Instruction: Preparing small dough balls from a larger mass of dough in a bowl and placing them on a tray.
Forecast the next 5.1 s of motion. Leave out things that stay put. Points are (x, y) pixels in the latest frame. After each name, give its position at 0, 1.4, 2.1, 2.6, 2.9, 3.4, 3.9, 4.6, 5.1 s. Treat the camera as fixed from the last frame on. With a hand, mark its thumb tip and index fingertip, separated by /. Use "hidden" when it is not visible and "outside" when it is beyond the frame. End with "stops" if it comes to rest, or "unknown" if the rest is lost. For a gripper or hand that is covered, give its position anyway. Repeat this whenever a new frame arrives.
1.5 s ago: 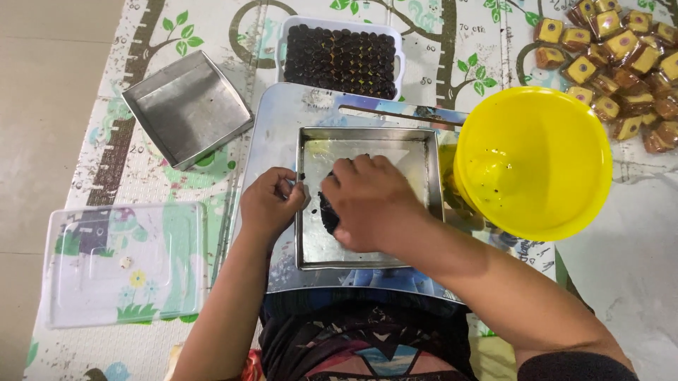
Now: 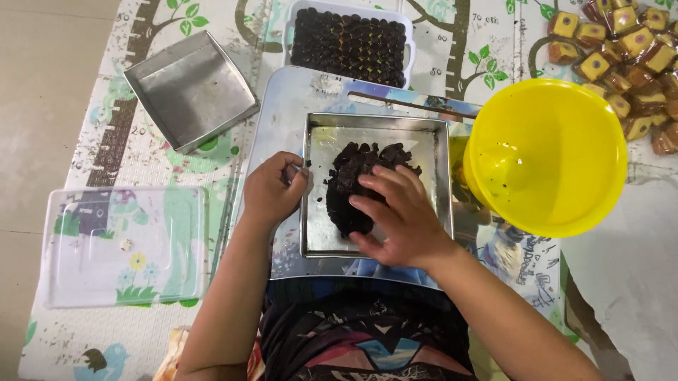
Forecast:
large mass of dark dough: (362, 185) (377, 175) (355, 186) (371, 177) (373, 175) (383, 177) (405, 179) (390, 175) (396, 176)
left hand: (301, 175)/(300, 168) (286, 158)/(302, 160) (284, 160)/(299, 162) (285, 162)/(298, 162) (290, 164)/(299, 162) (299, 170)/(296, 165) stops
right hand: (352, 231)/(350, 195) (321, 196)/(324, 196) (358, 205)/(362, 166) (355, 228)/(332, 217) (334, 218)/(330, 214) (370, 223)/(375, 194) (404, 190)/(416, 168) (373, 194)/(401, 142) (383, 185)/(402, 147)

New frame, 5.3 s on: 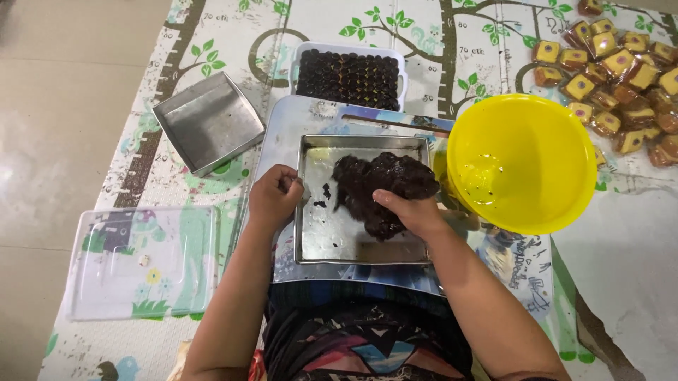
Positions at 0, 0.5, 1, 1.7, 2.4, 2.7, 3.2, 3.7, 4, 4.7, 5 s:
large mass of dark dough: (383, 190) (364, 207) (331, 224) (399, 189) (542, 157) (494, 167) (494, 177) stops
small lump of dark dough: hidden hidden hidden (325, 236) (325, 236) (325, 236) (325, 236) (325, 236) (321, 238) (319, 212) hidden
right hand: (378, 199)/(383, 182) (355, 223)/(377, 162) (338, 241)/(327, 196) (394, 175)/(402, 171) (544, 151)/(558, 136) (490, 168)/(544, 117) (365, 189)/(361, 154) (332, 215)/(322, 204) (318, 248)/(316, 227) (324, 227)/(317, 186) (310, 250)/(306, 223)

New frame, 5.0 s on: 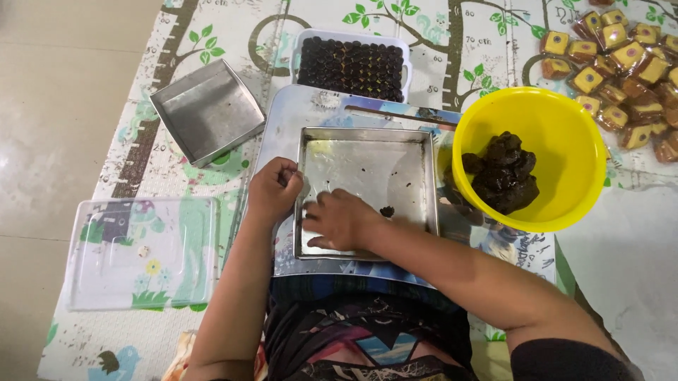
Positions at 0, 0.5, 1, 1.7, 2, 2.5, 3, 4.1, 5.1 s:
left hand: (296, 178)/(295, 174) (297, 179)/(295, 175) (295, 177)/(295, 173) (348, 165)/(331, 128) (352, 138)/(328, 101) (322, 119)/(318, 115) (313, 114)/(308, 103) (301, 129)/(281, 99) (303, 128)/(290, 98)
right hand: (310, 245)/(307, 218) (356, 199)/(367, 200) (383, 231)/(367, 209) (360, 227)/(348, 209) (373, 204)/(361, 196) (333, 222)/(326, 193) (319, 184)/(319, 155) (347, 195)/(360, 155) (316, 185)/(325, 142)

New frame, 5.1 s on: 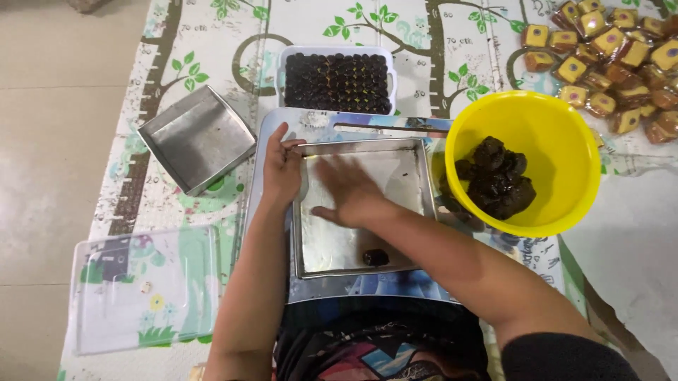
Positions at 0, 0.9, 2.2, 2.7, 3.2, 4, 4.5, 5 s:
small lump of dark dough: (375, 257) hidden (351, 161) (352, 162) (349, 170) (358, 226) stops
left hand: (295, 152)/(280, 123) (296, 149)/(293, 126) (356, 176)/(358, 151) (357, 172)/(361, 153) (357, 181)/(361, 170) (357, 180)/(361, 167) (354, 180)/(357, 166) (349, 174)/(356, 138)
right hand: (314, 209)/(319, 164) (360, 256)/(378, 264) (360, 164)/(359, 155) (357, 173)/(363, 159) (370, 159)/(366, 145) (367, 161)/(364, 155) (377, 160)/(372, 172) (369, 158)/(361, 156)

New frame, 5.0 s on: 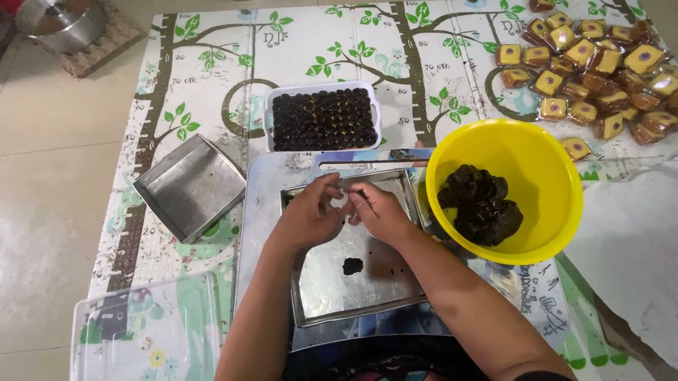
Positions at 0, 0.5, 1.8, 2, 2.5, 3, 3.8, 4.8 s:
tiny dark dough ball: (361, 198) (359, 198) hidden hidden (351, 172) hidden hidden hidden
left hand: (335, 215)/(338, 178) (339, 216)/(341, 184) (340, 203)/(337, 212) (341, 210)/(342, 207) (346, 180)/(345, 182) (342, 167)/(335, 164) (350, 176)/(351, 169) (230, 263)/(229, 260)
right hand: (354, 196)/(347, 193) (361, 203)/(350, 197) (342, 209)/(336, 195) (342, 208)/(344, 193) (352, 184)/(347, 166) (345, 171)/(350, 160) (351, 183)/(352, 166) (540, 253)/(535, 278)

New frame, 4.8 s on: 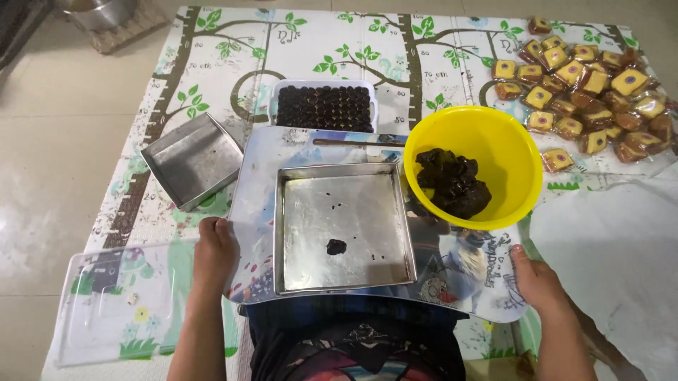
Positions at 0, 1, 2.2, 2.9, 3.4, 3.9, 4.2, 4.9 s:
blue printed lap table: (371, 220) (370, 236) stops
left hand: (220, 225)/(220, 224) (334, 208)/(335, 205) (333, 192)/(339, 186) (333, 187)/(342, 183) (332, 184)/(337, 184) (333, 189)/(337, 181) (336, 192)/(340, 185) (337, 196)/(339, 199)
right hand: (519, 250)/(515, 277) (352, 261)/(351, 212) (342, 201)/(342, 186) (343, 195)/(345, 185) (339, 197)/(337, 186) (350, 191)/(344, 176) (351, 190)/(346, 182) (349, 190)/(343, 182)

